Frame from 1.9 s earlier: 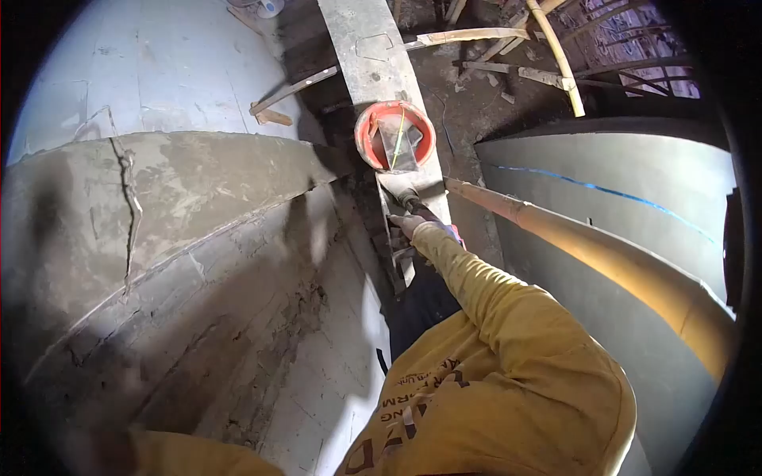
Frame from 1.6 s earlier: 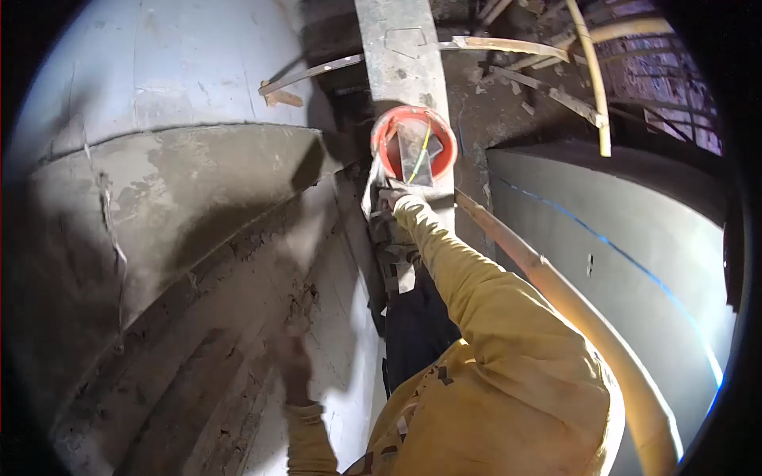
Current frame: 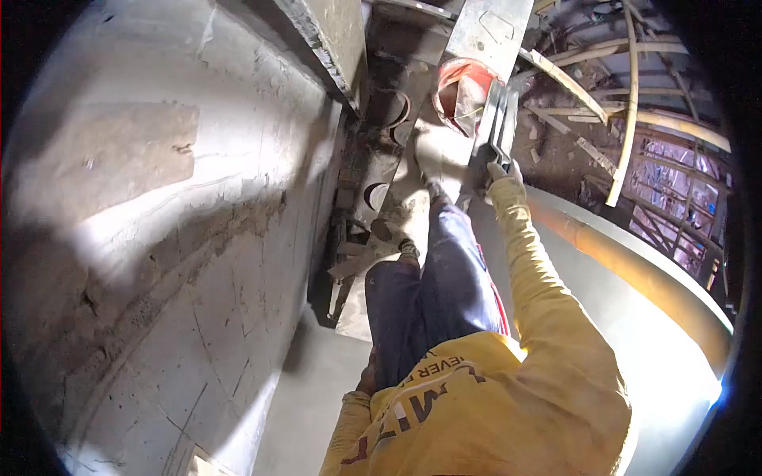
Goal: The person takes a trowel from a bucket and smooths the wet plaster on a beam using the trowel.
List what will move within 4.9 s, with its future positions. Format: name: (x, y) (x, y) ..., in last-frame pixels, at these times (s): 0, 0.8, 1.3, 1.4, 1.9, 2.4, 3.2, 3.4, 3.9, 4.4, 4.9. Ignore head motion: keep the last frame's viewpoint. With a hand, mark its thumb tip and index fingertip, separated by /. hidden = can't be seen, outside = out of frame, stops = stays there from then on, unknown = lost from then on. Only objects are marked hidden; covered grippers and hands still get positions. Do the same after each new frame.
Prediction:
rectangular steel plastering trowel: (492, 133) (448, 154) (378, 63) (376, 36) outside outside hidden hidden hidden outside hidden
left hand: (379, 351)/(381, 350) (400, 328)/(384, 321) (315, 219)/(256, 189) (274, 136)/(192, 113) unknown
right hand: (492, 163)/(502, 152) (465, 178)/(466, 173) (387, 66)/(380, 71) (383, 44)/(377, 50) outside outside unknown

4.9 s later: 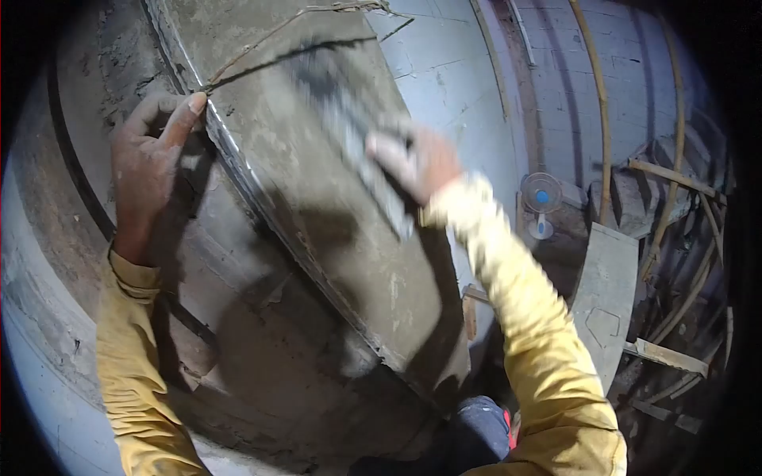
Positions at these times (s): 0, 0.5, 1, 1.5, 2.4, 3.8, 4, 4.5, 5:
rectangular steel plastering trowel: (355, 140) (373, 81) (333, 220) (290, 206) (340, 55) (284, 65) (327, 52) (444, 244) (369, 74)
right hand: (372, 149)/(384, 126) (383, 71)/(397, 65) (373, 236)/(372, 211) (326, 237)/(337, 196) (348, 63)/(372, 46) (284, 52)/(307, 31) (315, 28)/(340, 16) (448, 245)/(456, 241) (380, 74)/(393, 71)

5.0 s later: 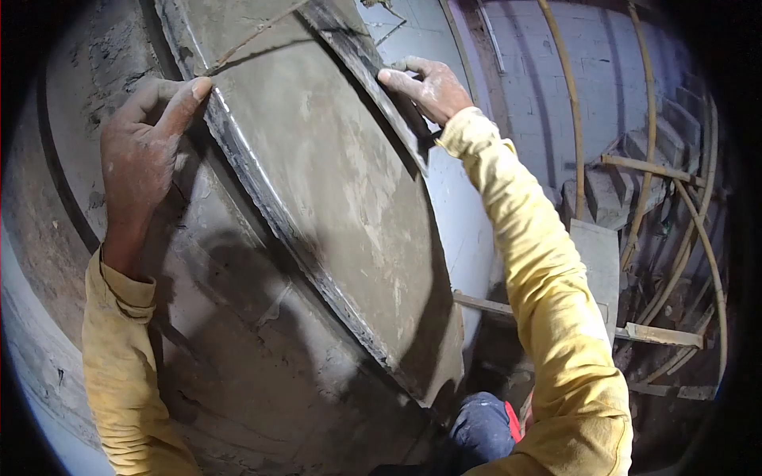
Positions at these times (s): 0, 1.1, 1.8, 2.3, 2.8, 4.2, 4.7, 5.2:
rectangular steel plastering trowel: (369, 77) (429, 256) (360, 232) (355, 247) (388, 117) (349, 114) (370, 114) (432, 231)
left hand: (201, 88)/(197, 95) (190, 88)/(190, 102) (195, 85)/(198, 98) (184, 89)/(183, 103) (186, 88)/(184, 102) (195, 82)/(196, 99) (182, 91)/(183, 101) (194, 90)/(195, 104)
right hand: (382, 77)/(391, 76) (437, 267)/(439, 255) (398, 258)/(392, 221) (399, 260)/(391, 227) (407, 116)/(414, 106) (371, 120)/(375, 101) (391, 135)/(396, 113) (444, 236)/(446, 232)

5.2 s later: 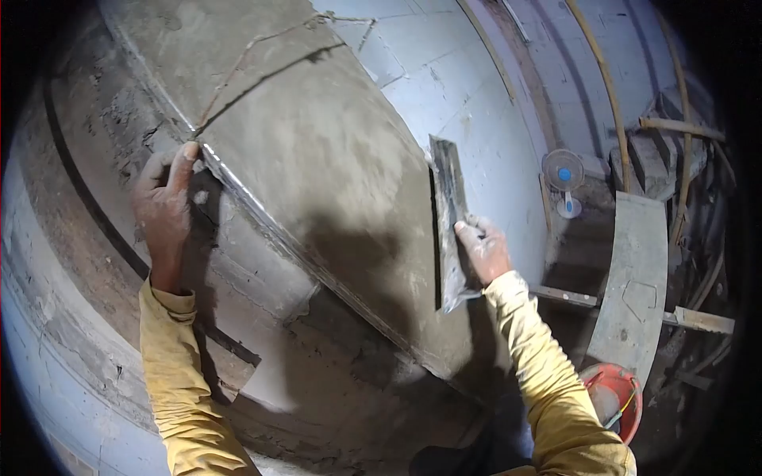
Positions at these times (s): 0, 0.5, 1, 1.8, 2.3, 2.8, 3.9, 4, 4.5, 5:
rectangular steel plastering trowel: (449, 223) (271, 110) (304, 153) (452, 258) (377, 256) (208, 88) (101, 62) (140, 0) (153, 23) (160, 2)
left hand: (190, 149)/(195, 157) (189, 144)/(193, 150) (189, 148)/(190, 149) (189, 161)/(189, 155) (196, 171)/(184, 153) (41, 194)/(44, 173) (56, 193)/(58, 192) (58, 197)/(59, 196) (59, 192)/(58, 188) (56, 189)/(58, 185)
right hand: (459, 227)/(464, 222) (271, 89)/(294, 78) (340, 168)/(345, 135) (458, 260)/(467, 252) (369, 286)/(366, 274) (221, 59)/(227, 74) (94, 78)/(124, 37) outside (167, 12)/outside outside

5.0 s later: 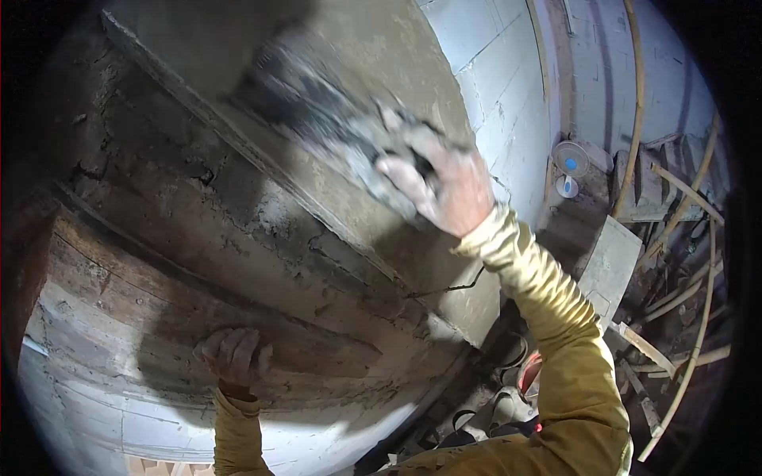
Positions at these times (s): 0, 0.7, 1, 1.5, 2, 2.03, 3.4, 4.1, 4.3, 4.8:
rectangular steel plastering trowel: (339, 129) (376, 21) (381, 135) outside (327, 65) (319, 43) (320, 178) (278, 291) (420, 266) (242, 172)
right hand: (386, 169)/(385, 131) outside (415, 181)/(416, 144) outside (354, 80)/(381, 78) (339, 46)/(371, 48) (350, 183)/(366, 158) (330, 318)/(329, 280) (428, 276)/(424, 261) (247, 142)/(271, 133)

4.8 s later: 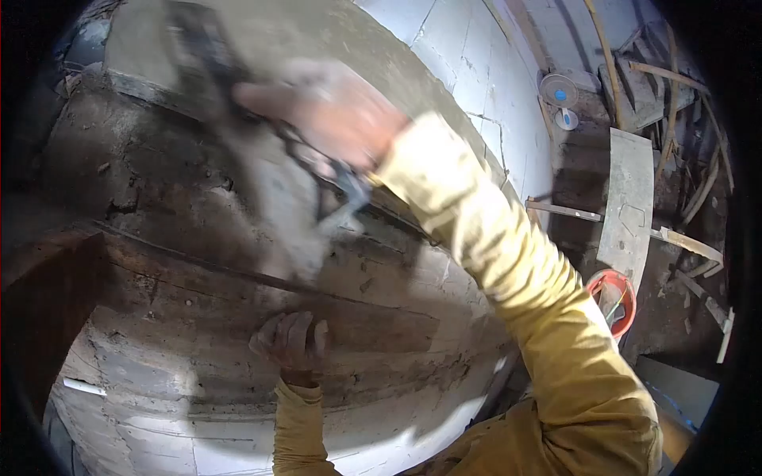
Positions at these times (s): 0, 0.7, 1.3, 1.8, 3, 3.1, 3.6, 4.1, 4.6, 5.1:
rectangular steel plastering trowel: (250, 137) (316, 263) (294, 140) (331, 151) (296, 136) (223, 66) (387, 114) (448, 175) (329, 62) (352, 53)
right hand: (247, 110)/(264, 109) (366, 280)/(367, 256) (310, 125)/(323, 137) (366, 164)/(371, 145) (297, 69)/(305, 92) (225, 25)/(233, 29) (400, 110)/(398, 108) (457, 175)/(456, 181) (336, 41)/(342, 49) (373, 55)/(374, 45)

